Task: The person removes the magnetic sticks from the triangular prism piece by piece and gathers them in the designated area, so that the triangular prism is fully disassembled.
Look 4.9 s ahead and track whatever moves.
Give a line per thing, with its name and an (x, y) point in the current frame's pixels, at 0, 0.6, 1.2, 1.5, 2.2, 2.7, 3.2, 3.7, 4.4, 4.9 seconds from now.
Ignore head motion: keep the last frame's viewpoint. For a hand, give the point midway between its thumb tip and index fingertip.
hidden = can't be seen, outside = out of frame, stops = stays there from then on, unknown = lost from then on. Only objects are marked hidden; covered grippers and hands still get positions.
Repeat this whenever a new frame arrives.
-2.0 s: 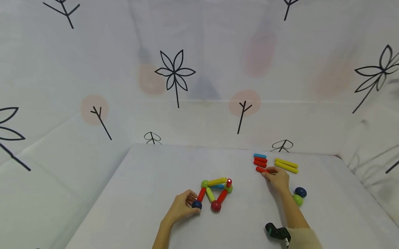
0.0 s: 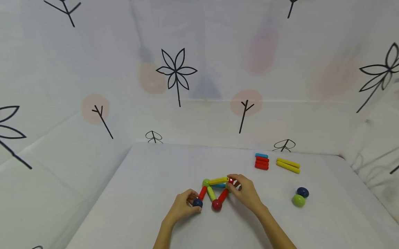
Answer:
short red magnetic stick: (231, 181) (236, 183) (232, 182) (231, 185) (231, 188) (243, 179) (258, 174) (260, 173) stops
long yellow magnetic stick: (218, 181) (217, 175) (213, 171) (213, 171) stops
short light blue magnetic stick: (219, 185) (218, 180) (216, 177) stops
green magnetic ball: (206, 183) (209, 173) stops
green magnetic ball: (229, 188) (228, 187) (223, 184) (222, 184) (221, 186) stops
dark blue magnetic ball: (198, 203) (192, 184) (189, 177) stops
red magnetic ball: (217, 205) (207, 194) (200, 189) (197, 187) stops
short red magnetic stick: (203, 193) (200, 179) (198, 173) stops
short red magnetic stick: (223, 195) (217, 190) (213, 185) (216, 186) hidden hidden hidden hidden hidden hidden
short lime green magnetic stick: (211, 194) (208, 182) (206, 174) (205, 175) stops
left hand: (205, 204) (198, 186) (219, 183) (226, 185) (229, 187) stops
right hand: (233, 183) (241, 182) (237, 183) (237, 186) (238, 190) (249, 181) (267, 175) (269, 174) (271, 171) (246, 174)

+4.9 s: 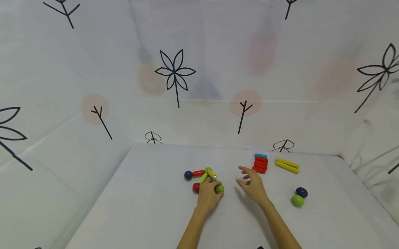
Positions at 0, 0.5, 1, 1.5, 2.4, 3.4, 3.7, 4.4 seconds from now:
long yellow magnetic stick: (212, 174) (217, 179) (217, 184) (226, 177) (229, 181) (229, 183) (232, 179) (269, 167)
short light blue magnetic stick: (214, 179) (221, 181) (224, 185) (222, 186) (219, 194) (221, 200) stops
green magnetic ball: (208, 171) (217, 172) (219, 173) (220, 176) (216, 182) stops
green magnetic ball: (219, 189) (221, 194) (220, 197) (220, 197) hidden hidden hidden hidden
dark blue magnetic ball: (188, 175) (197, 170) (199, 172) (199, 171) stops
red magnetic ball: (196, 187) (200, 184) (201, 186) (200, 186) (194, 179) stops
short red magnetic stick: (198, 173) (207, 171) (209, 173) (209, 174) (209, 175) (205, 175) stops
left hand: (228, 189) (230, 195) (229, 200) (229, 198) (223, 192) (226, 185) stops
right hand: (245, 175) (228, 181) (222, 186) (230, 178) (236, 182) (239, 183) (241, 182) (285, 170)

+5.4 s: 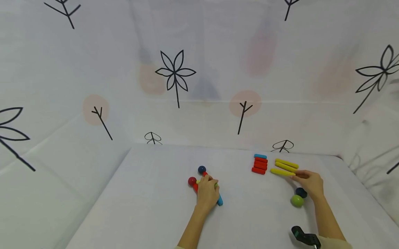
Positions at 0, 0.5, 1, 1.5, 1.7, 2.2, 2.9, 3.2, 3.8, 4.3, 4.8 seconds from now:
short light blue magnetic stick: (219, 200) (220, 200) (220, 200) (218, 198) (218, 198) (218, 198) (218, 197) (219, 197) (225, 192) (228, 195) (230, 194)
green magnetic ball: hidden hidden hidden hidden hidden (205, 200) (205, 198) (206, 199) (205, 198) (200, 194) (200, 193)
dark blue magnetic ball: (202, 170) (202, 170) (202, 170) (202, 170) (202, 170) (202, 170) (202, 170) (202, 170) (206, 169) (219, 171) (219, 171)
red magnetic ball: (192, 181) (192, 181) (192, 181) (192, 181) (192, 181) (192, 181) (192, 181) (193, 182) (195, 179) (203, 174) (204, 173)
short red magnetic stick: (205, 174) (205, 174) (205, 174) (205, 174) (205, 174) (205, 174) (205, 174) (205, 174) (211, 177) (218, 180) (218, 180)
short red magnetic stick: (196, 188) (196, 188) (196, 188) (196, 188) (196, 189) (198, 189) (199, 192) (197, 187) (199, 185) (202, 181) (202, 182)
short lime green magnetic stick: (198, 183) (198, 183) (198, 183) (200, 183) (201, 183) (203, 184) (203, 184) (203, 184) (205, 183) (210, 181) (210, 182)
left hand: (224, 185) (224, 184) (224, 184) (220, 184) (217, 186) (208, 189) (213, 197) (214, 198) (213, 198) (209, 194) (209, 193)
right hand: (301, 176) (301, 177) (302, 174) (306, 172) (299, 169) (256, 177) (221, 199) (221, 199) (231, 196) (234, 196) (238, 196)

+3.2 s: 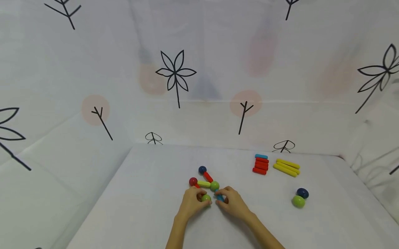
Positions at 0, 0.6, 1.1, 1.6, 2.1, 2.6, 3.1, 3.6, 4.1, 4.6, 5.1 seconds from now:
short light blue magnetic stick: (220, 198) (226, 193) (228, 195) (231, 194) (251, 182) (259, 180) (259, 175) stops
green magnetic ball: (214, 186) (216, 187) (217, 191) (217, 191) (216, 190) (216, 191) (216, 191) (216, 191) (218, 190) (219, 190) (225, 191)
green magnetic ball: (206, 199) (205, 198) (201, 194) (200, 193) (199, 191) (199, 192) (199, 192) (199, 192) (201, 193) stops
dark blue magnetic ball: (202, 170) (206, 169) (220, 172) stops
red magnetic ball: (193, 182) (196, 179) (204, 174) (204, 174) (204, 173) (205, 173) (204, 173) (205, 173) (205, 173) (206, 174) (211, 174)
short red magnetic stick: (208, 177) (211, 178) (218, 181) (219, 180) (218, 180) (219, 180) (218, 180) (218, 180) (219, 180) (221, 180) (223, 181)
short red magnetic stick: (198, 187) (199, 186) (203, 182) (202, 182) (202, 182) (202, 182) (202, 182) (202, 182) (203, 182) (205, 183) (207, 183)
short lime green magnetic stick: (204, 184) (206, 183) (210, 182) (211, 182) (210, 181) (210, 181) (210, 181) (210, 181) (211, 182) (213, 182) (216, 184)
left hand: (214, 199) (214, 199) (210, 194) (210, 194) (207, 191) (207, 192) (207, 192) (207, 192) (210, 190) stops
right hand: (221, 199) (232, 196) (235, 197) (238, 196) (260, 185) (269, 181) (270, 177) (271, 175) (235, 182) (223, 186) (228, 188)

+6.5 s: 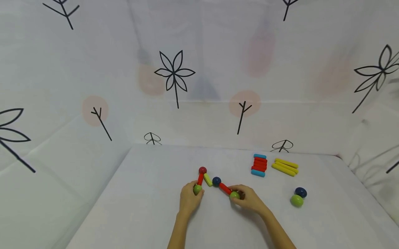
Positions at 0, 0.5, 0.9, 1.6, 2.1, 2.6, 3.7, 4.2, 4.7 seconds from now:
green magnetic ball: (234, 196) (235, 198) (236, 194) (237, 193) (237, 195) (250, 191) (316, 218) (313, 213) (309, 211)
left hand: (206, 188) (206, 188) (207, 186) (238, 191) (237, 192) (223, 187) (203, 184) (205, 185) (207, 187)
right hand: (236, 195) (237, 197) (239, 194) (241, 193) (240, 195) (254, 191) (321, 219) (320, 212) (321, 210)

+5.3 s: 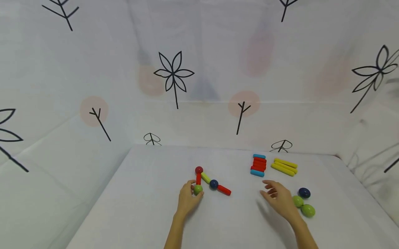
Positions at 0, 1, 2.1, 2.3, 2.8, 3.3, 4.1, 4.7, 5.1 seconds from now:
dark blue magnetic ball: (214, 185) (218, 184) (220, 188) (219, 188) (219, 188) (219, 188) (223, 188) (232, 190) (262, 194)
short red magnetic stick: (224, 190) (228, 187) (231, 187) (234, 187) (253, 180) (254, 177) stops
left hand: (205, 188) (205, 190) (229, 189) (229, 189) (229, 189) (229, 189) (232, 185) (230, 184) (207, 180)
right hand: (268, 189) (235, 189) (239, 188) (242, 186) (262, 182) (264, 179) (244, 185) (238, 193) (267, 196)

